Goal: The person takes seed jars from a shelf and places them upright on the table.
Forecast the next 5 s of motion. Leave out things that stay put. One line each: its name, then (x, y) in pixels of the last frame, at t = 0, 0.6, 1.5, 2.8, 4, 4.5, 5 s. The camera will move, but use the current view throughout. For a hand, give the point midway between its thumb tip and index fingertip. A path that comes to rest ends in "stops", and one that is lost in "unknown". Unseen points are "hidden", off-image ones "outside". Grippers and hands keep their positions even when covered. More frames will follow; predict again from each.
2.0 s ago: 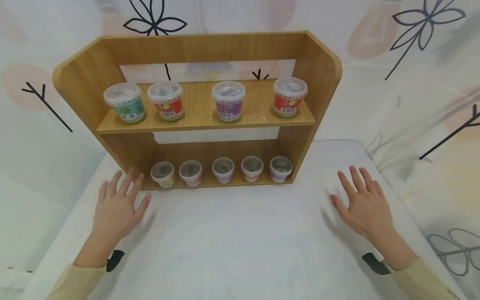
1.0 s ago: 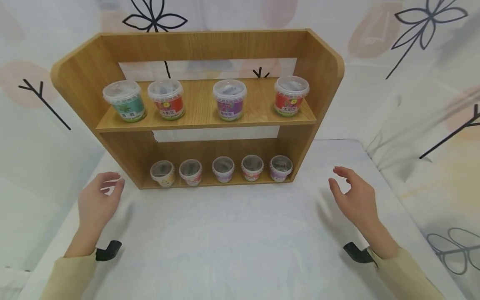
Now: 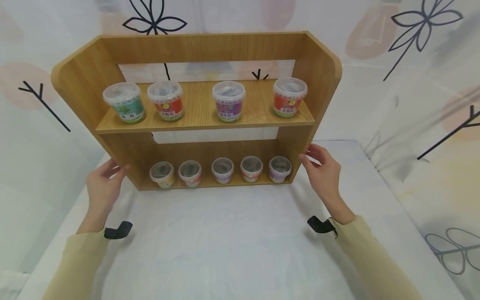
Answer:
right hand: (311, 149) (311, 144) (314, 140) (312, 117) (296, 93) stops

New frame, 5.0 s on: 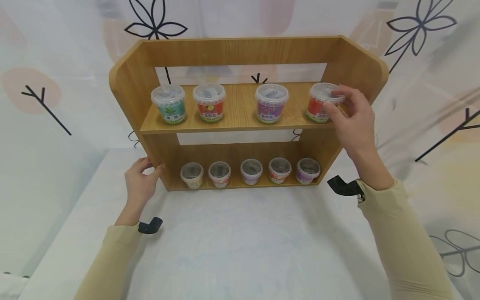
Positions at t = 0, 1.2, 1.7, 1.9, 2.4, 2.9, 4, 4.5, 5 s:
red-label seed jar: (324, 103) (327, 115) (301, 146) (280, 165) (238, 201) (210, 216) (180, 232) stops
right hand: (336, 95) (340, 108) (314, 147) (290, 170) (248, 207) (218, 215) (185, 234) (185, 233) (192, 219)

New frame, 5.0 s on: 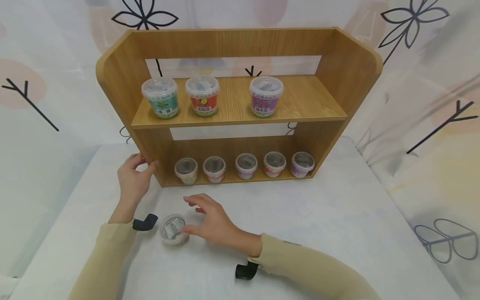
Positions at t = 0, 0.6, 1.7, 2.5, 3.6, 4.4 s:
purple-label seed jar: (265, 97) (265, 97) (265, 97) (266, 97) (266, 98) (258, 108)
right hand: (187, 215) (217, 172) (294, 95) (279, 86) (279, 89) (270, 100)

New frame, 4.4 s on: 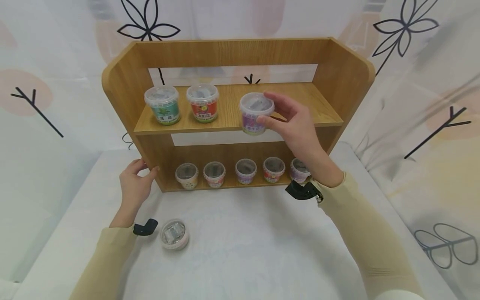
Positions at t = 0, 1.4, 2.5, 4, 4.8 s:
purple-label seed jar: (256, 113) (220, 168) (209, 209) (204, 228) (204, 229)
right hand: (268, 106) (232, 164) (217, 208) (213, 227) (229, 194)

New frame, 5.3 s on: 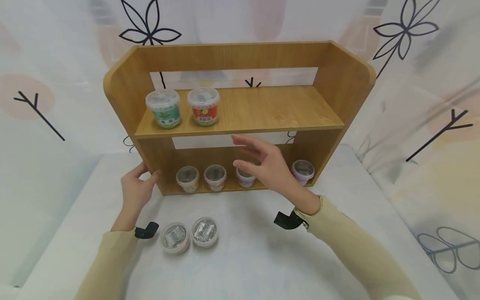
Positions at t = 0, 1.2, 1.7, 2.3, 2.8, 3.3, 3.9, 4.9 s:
red-label seed jar: (204, 107) (204, 107) (202, 106) (205, 106) (211, 108) (217, 116) (224, 134) (236, 177)
right hand: (241, 152) (220, 104) (215, 101) (215, 98) (222, 97) (229, 108) (238, 128) (247, 174)

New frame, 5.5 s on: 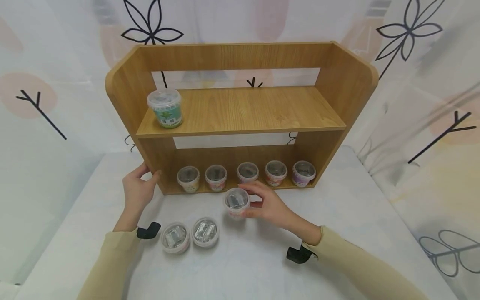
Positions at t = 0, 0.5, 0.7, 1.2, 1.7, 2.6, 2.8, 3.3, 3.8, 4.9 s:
red-label seed jar: (237, 203) (233, 220) (233, 224) stops
right hand: (246, 201) (241, 219) (240, 223) (241, 227) (242, 227) (250, 187) (253, 174) (246, 147) (217, 121) (173, 99)

